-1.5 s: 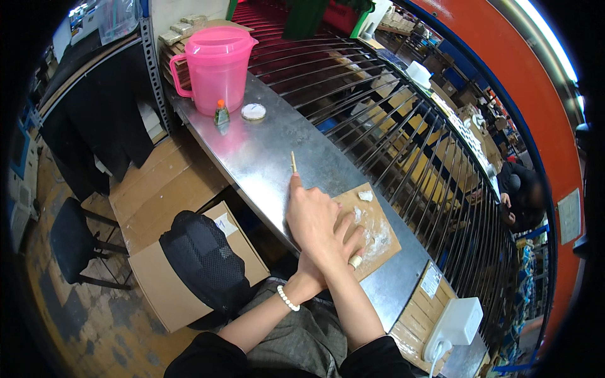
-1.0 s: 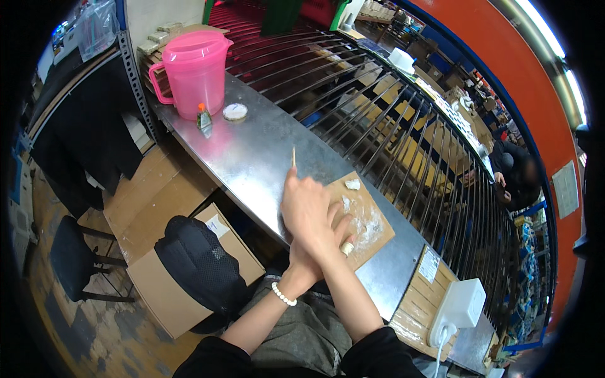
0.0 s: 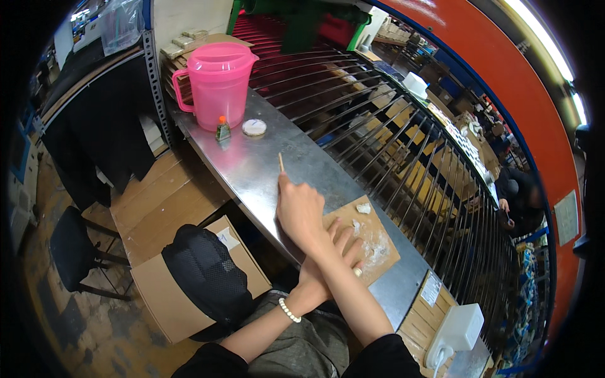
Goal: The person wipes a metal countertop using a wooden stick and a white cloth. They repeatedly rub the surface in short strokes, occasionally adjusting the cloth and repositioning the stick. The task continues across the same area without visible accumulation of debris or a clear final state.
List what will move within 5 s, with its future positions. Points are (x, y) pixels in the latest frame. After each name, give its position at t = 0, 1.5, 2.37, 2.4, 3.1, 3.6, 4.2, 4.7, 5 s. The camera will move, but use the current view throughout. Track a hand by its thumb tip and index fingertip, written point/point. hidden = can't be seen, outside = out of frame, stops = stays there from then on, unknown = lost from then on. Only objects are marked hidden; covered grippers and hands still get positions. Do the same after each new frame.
thin wooden stick: (282, 170) (303, 157) (310, 162) (308, 165) (273, 174) (300, 178) (308, 164) (313, 158) (321, 175)
right hand: (296, 194)/(294, 177) (297, 178)/(299, 168) (308, 189)/(309, 178) (306, 190)/(308, 181) (287, 190)/(283, 181) (296, 199)/(302, 182) (305, 187)/(309, 176) (306, 182)/(307, 167) (331, 162)/(317, 157)

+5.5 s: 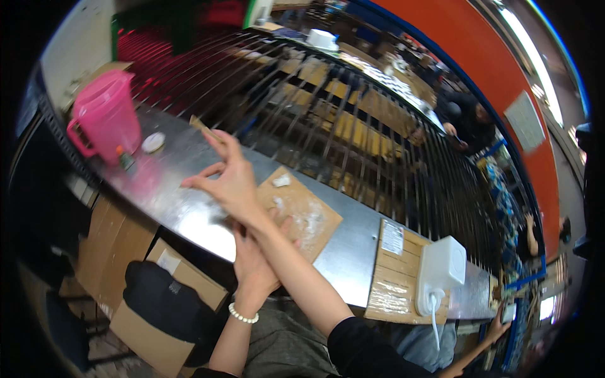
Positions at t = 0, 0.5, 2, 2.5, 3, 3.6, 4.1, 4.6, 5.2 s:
thin wooden stick: (210, 133) (260, 162) (243, 182) (232, 190) (220, 202) (200, 222) (206, 218) (203, 227) (183, 209)
left hand: (294, 243)/(281, 217) (296, 247)/(290, 217) (296, 247)/(284, 216) (302, 243)/(295, 220) (301, 240)/(292, 220) (299, 237)/(289, 222) (300, 238)/(290, 220) (296, 243)/(288, 224) (292, 239)/(284, 224)
right hand: (187, 173)/(216, 137) (245, 139)/(239, 154) (226, 172)/(230, 167) (207, 185)/(211, 184) (198, 195)/(202, 190) (179, 215)/(181, 211) (180, 217)/(184, 210) (179, 223)/(183, 213) (166, 207)/(168, 200)

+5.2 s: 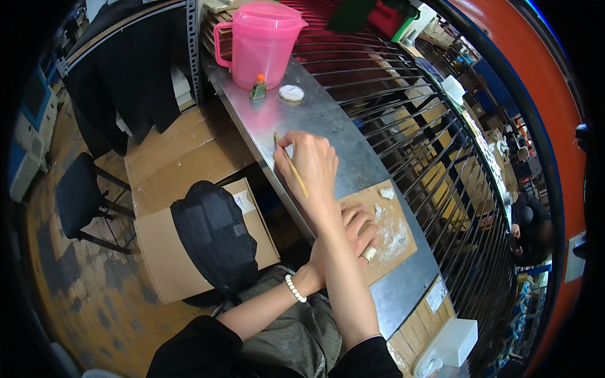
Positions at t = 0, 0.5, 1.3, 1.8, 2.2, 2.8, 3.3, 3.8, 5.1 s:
thin wooden stick: (291, 165) (286, 180) (331, 143) (352, 151) (352, 146) (344, 137) (401, 149) (382, 142) (351, 141)
left hand: (368, 246)/(369, 230) (365, 248)/(370, 230) (372, 238)/(369, 209) (366, 248)/(368, 212) (368, 247)/(372, 211) (364, 247)/(371, 213) (368, 242)/(375, 209) (365, 246)/(372, 207) (359, 249)/(381, 217)
right hand: (277, 154)/(281, 149) (279, 161)/(283, 157) (332, 129)/(335, 129) (352, 140)/(351, 137) (349, 138)/(349, 131) (344, 123)/(340, 125) (408, 121)/(385, 122) (403, 125)/(382, 129) (348, 135)/(348, 131)

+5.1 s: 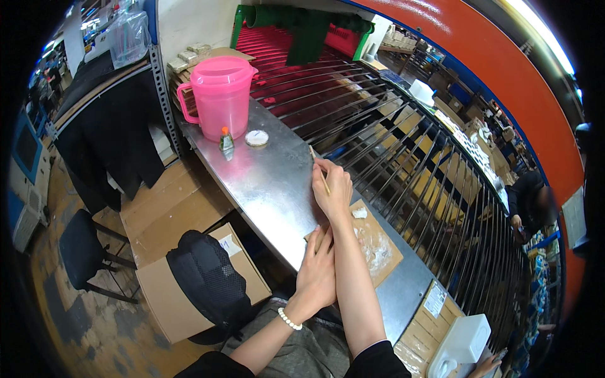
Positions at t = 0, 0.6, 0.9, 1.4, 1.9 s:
thin wooden stick: (320, 172) (309, 172) (306, 173) (290, 190) (287, 178)
left hand: (346, 272)/(360, 238) (346, 273)/(361, 239) (348, 270)/(358, 235) (355, 270)/(355, 241) (364, 278)/(359, 243)
right hand: (315, 167)/(317, 163) (308, 169)/(306, 161) (306, 171)/(302, 161) (293, 188)/(295, 181) (290, 191)/(289, 177)

